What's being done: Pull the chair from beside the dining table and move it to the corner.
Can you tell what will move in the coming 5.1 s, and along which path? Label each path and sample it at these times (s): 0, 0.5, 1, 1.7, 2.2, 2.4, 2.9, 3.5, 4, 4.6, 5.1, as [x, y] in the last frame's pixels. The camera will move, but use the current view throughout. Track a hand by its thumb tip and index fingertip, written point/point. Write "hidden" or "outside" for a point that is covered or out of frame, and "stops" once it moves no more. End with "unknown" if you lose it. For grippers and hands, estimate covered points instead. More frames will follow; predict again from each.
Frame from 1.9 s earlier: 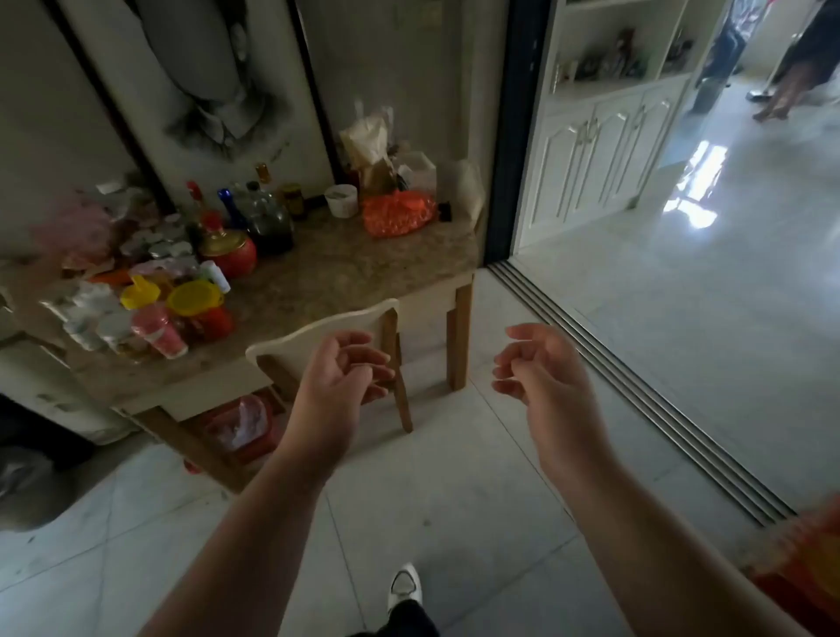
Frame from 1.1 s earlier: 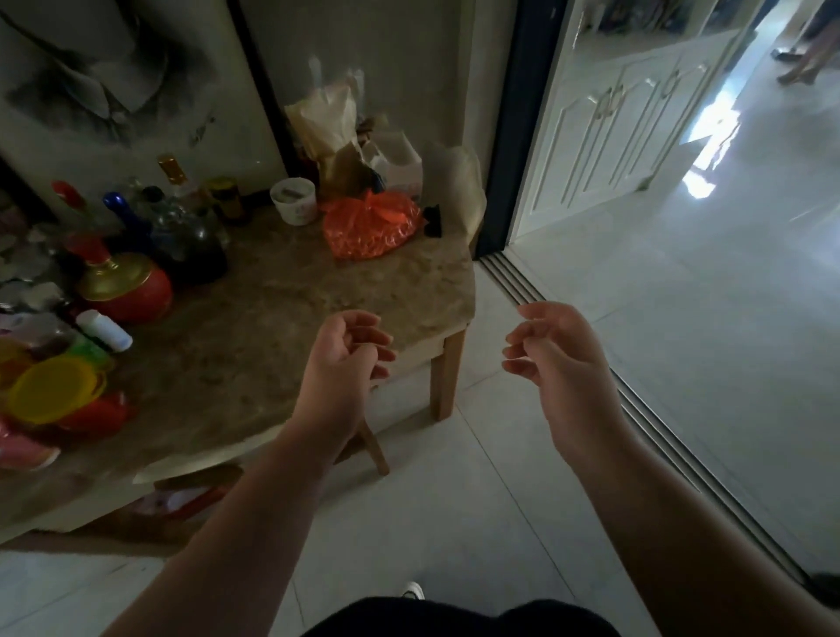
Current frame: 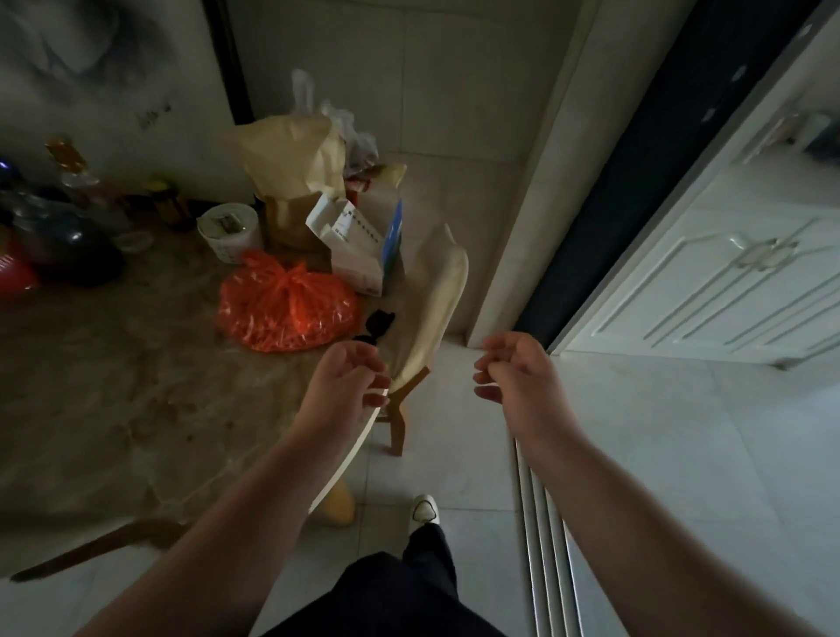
cream dining chair with wooden legs: [430, 309] [430, 309] [430, 309] [433, 300] [441, 304] [457, 313] [510, 352] [638, 448] [695, 600] outside outside
left hand: [367, 378]/[375, 361] [375, 297]/[377, 283] [400, 317]/[393, 311] [420, 341]/[418, 360] [422, 354]/[421, 366] [451, 367]/[449, 378] [526, 423]/[513, 438] [683, 577]/[657, 581] outside outside unknown
right hand: [491, 366]/[479, 345] [476, 218]/[463, 212] [438, 201]/[427, 204] [421, 249]/[421, 258] [435, 254]/[436, 258] [459, 257]/[457, 264] [514, 284]/[509, 296] [636, 355]/[624, 368] [662, 461]/[644, 463] outside outside

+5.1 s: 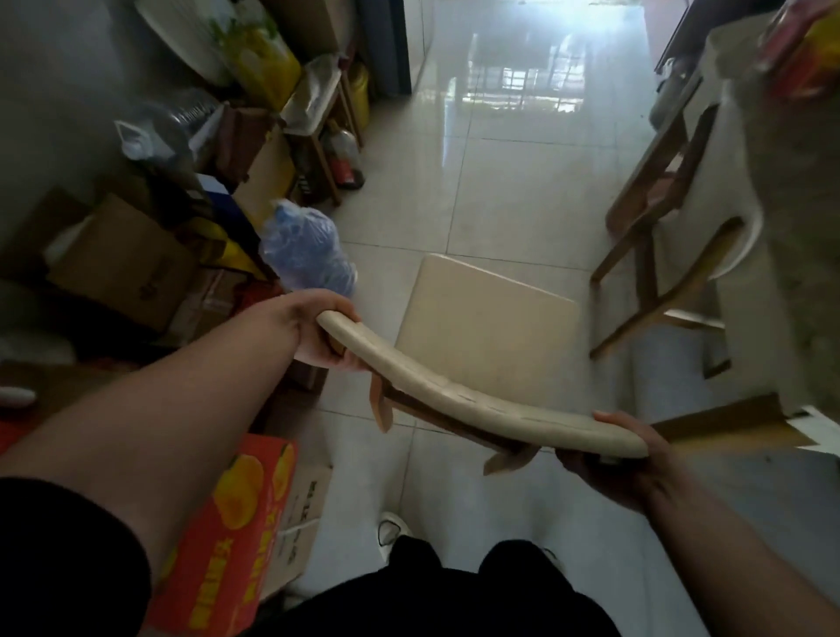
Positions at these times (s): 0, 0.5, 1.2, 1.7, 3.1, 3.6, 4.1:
cream dining chair with wooden legs: [472, 381] [388, 307] [310, 294] [286, 286] [269, 281] stops
left hand: [362, 333]/[360, 344] [312, 236]/[305, 251] [255, 289]/[258, 290] [224, 278]/[229, 283] [198, 251]/[208, 250] [204, 263]/[204, 263] [200, 269]/[197, 263]
right hand: [588, 416]/[564, 432] [434, 354]/[416, 360] [328, 344]/[319, 346] [282, 304]/[301, 300] [208, 295]/[234, 287] [200, 298]/[228, 286] [194, 294]/[219, 284]

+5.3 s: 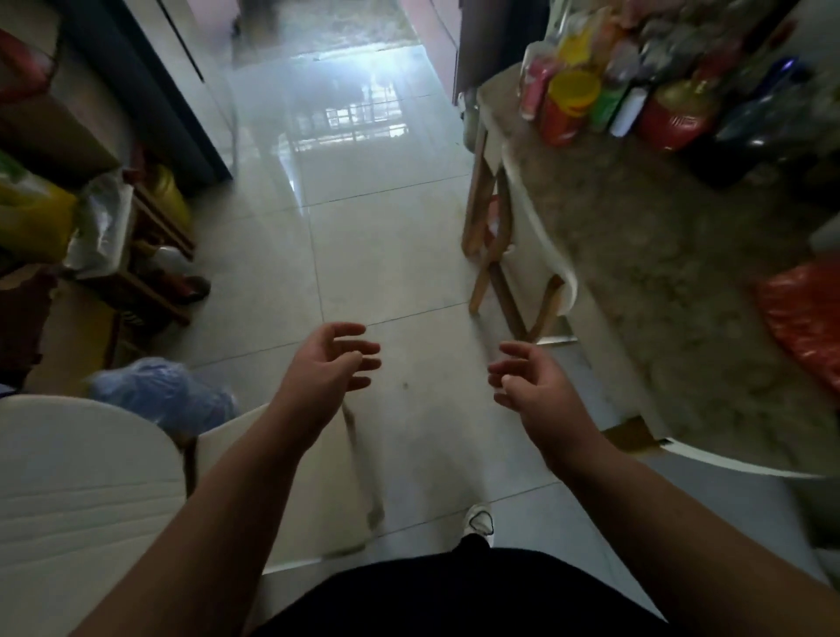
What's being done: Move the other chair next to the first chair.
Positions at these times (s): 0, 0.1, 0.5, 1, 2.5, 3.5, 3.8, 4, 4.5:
cream dining chair with speckled seat: [532, 263] [532, 263] [532, 263] [532, 263] [478, 288] [327, 264] [293, 281] [269, 295] [222, 324]
left hand: [351, 360]/[362, 337] [396, 330]/[406, 309] [470, 241]/[482, 224] [488, 138]/[489, 145] [449, 143]/[451, 155] [263, 120]/[269, 127] [210, 142]/[214, 159] [159, 161]/[152, 177] [77, 216]/[32, 215]
right hand: [511, 383]/[500, 350] [551, 362]/[541, 330] [606, 310]/[600, 284] [595, 241]/[595, 236] [451, 202]/[453, 214] [218, 174]/[221, 181] [169, 196]/[166, 198] [133, 231]/[137, 246] [70, 296]/[66, 318]

